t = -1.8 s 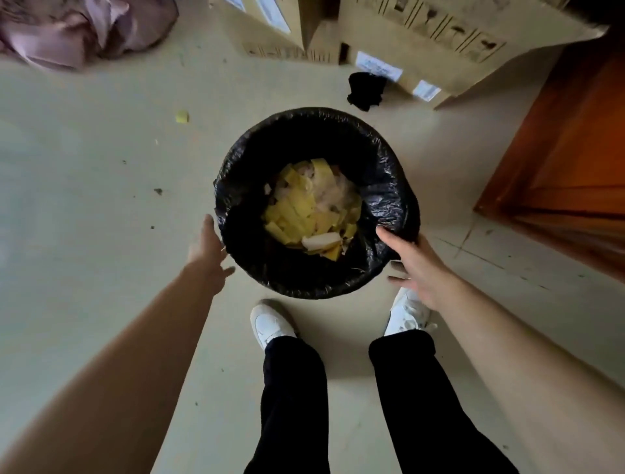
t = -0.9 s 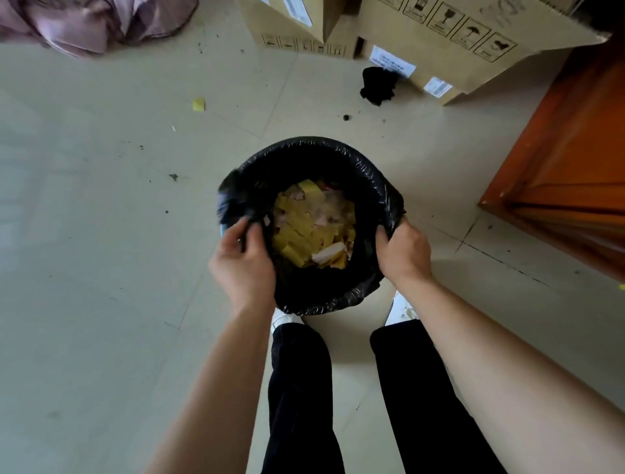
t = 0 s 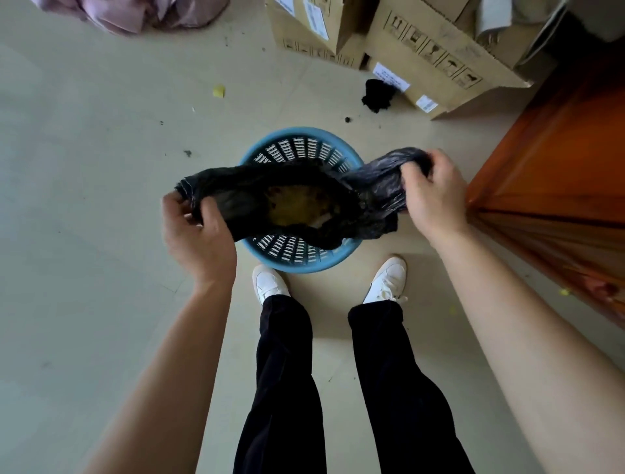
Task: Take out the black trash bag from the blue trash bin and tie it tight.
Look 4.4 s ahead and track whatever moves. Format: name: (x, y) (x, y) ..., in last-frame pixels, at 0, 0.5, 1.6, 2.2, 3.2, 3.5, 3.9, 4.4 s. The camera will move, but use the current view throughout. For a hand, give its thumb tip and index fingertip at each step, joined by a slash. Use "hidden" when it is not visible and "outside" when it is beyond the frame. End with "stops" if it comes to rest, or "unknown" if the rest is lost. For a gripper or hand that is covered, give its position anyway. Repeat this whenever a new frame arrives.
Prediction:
black trash bag: (305, 202) (301, 206) outside (206, 442) (239, 370) (242, 369) (231, 382) (237, 401)
left hand: (203, 202)/(198, 197) (265, 213)/(190, 193) unknown
right hand: (405, 164)/(400, 164) (358, 202)/(385, 191) unknown

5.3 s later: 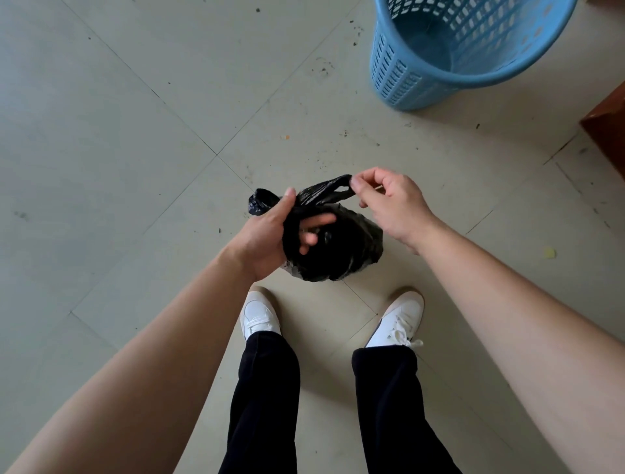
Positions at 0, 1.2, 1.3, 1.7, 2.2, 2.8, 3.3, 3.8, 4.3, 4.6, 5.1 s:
black trash bag: (332, 240) (312, 225) (317, 227) (320, 234) (323, 222) (333, 213) (323, 203) (323, 229) (322, 231) (324, 224) (326, 210)
left hand: (293, 190)/(323, 201) (281, 226)/(275, 215) (283, 233)/(267, 218) (296, 238)/(299, 223) (251, 254)/(248, 243) (294, 200)/(304, 198) (306, 210)/(306, 207) (299, 198)/(309, 202) (322, 224)/(323, 216) (314, 185)/(327, 197) (292, 176)/(299, 197)
right hand: (354, 178)/(352, 187) (333, 259)/(330, 249) (339, 245)/(335, 254) (327, 205)/(325, 209) (394, 208)/(394, 213) (362, 197)/(358, 210) (344, 203)/(352, 203) (334, 219)/(342, 202) (329, 223)/(321, 219) (336, 196)/(338, 165) (370, 209)/(367, 203)

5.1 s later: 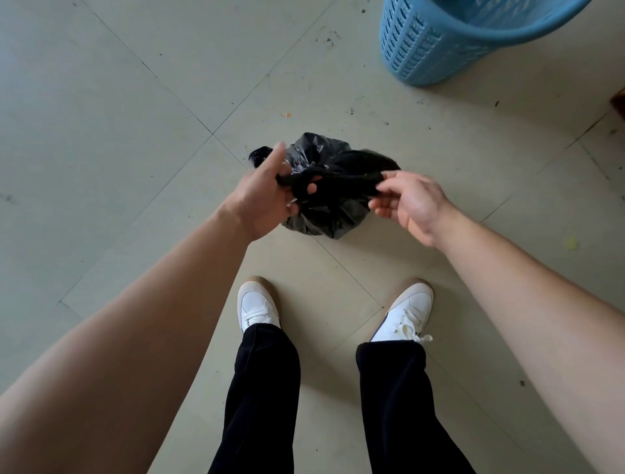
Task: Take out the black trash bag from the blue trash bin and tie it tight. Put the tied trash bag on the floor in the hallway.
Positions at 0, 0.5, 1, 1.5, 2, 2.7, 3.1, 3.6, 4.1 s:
black trash bag: (330, 188) (318, 178) (318, 215) (336, 185) (337, 187) (334, 188) (341, 197) hidden hidden
left hand: (291, 148)/(299, 171) (308, 207)/(306, 203) (287, 180)/(273, 181) (311, 187)/(295, 182) (312, 211)/(293, 206) (295, 207)/(285, 210) (288, 114)/(242, 62) unknown
right hand: (379, 188)/(376, 181) (362, 197)/(336, 140) (343, 196)/(335, 195) (341, 218)/(338, 212) (342, 196)/(336, 182) (358, 196)/(356, 199) (474, 128)/(461, 140) unknown

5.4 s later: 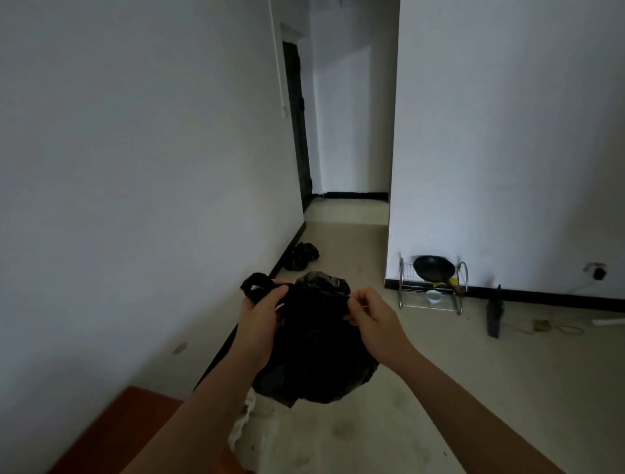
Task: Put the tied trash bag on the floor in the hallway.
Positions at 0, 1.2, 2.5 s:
black trash bag: (314, 339) (304, 173) (297, 205)
left hand: (286, 289)/(290, 288) (293, 159)/(296, 157) (288, 202)/(290, 203)
right hand: (350, 302)/(346, 306) (315, 162)/(314, 164) (302, 201)/(303, 203)

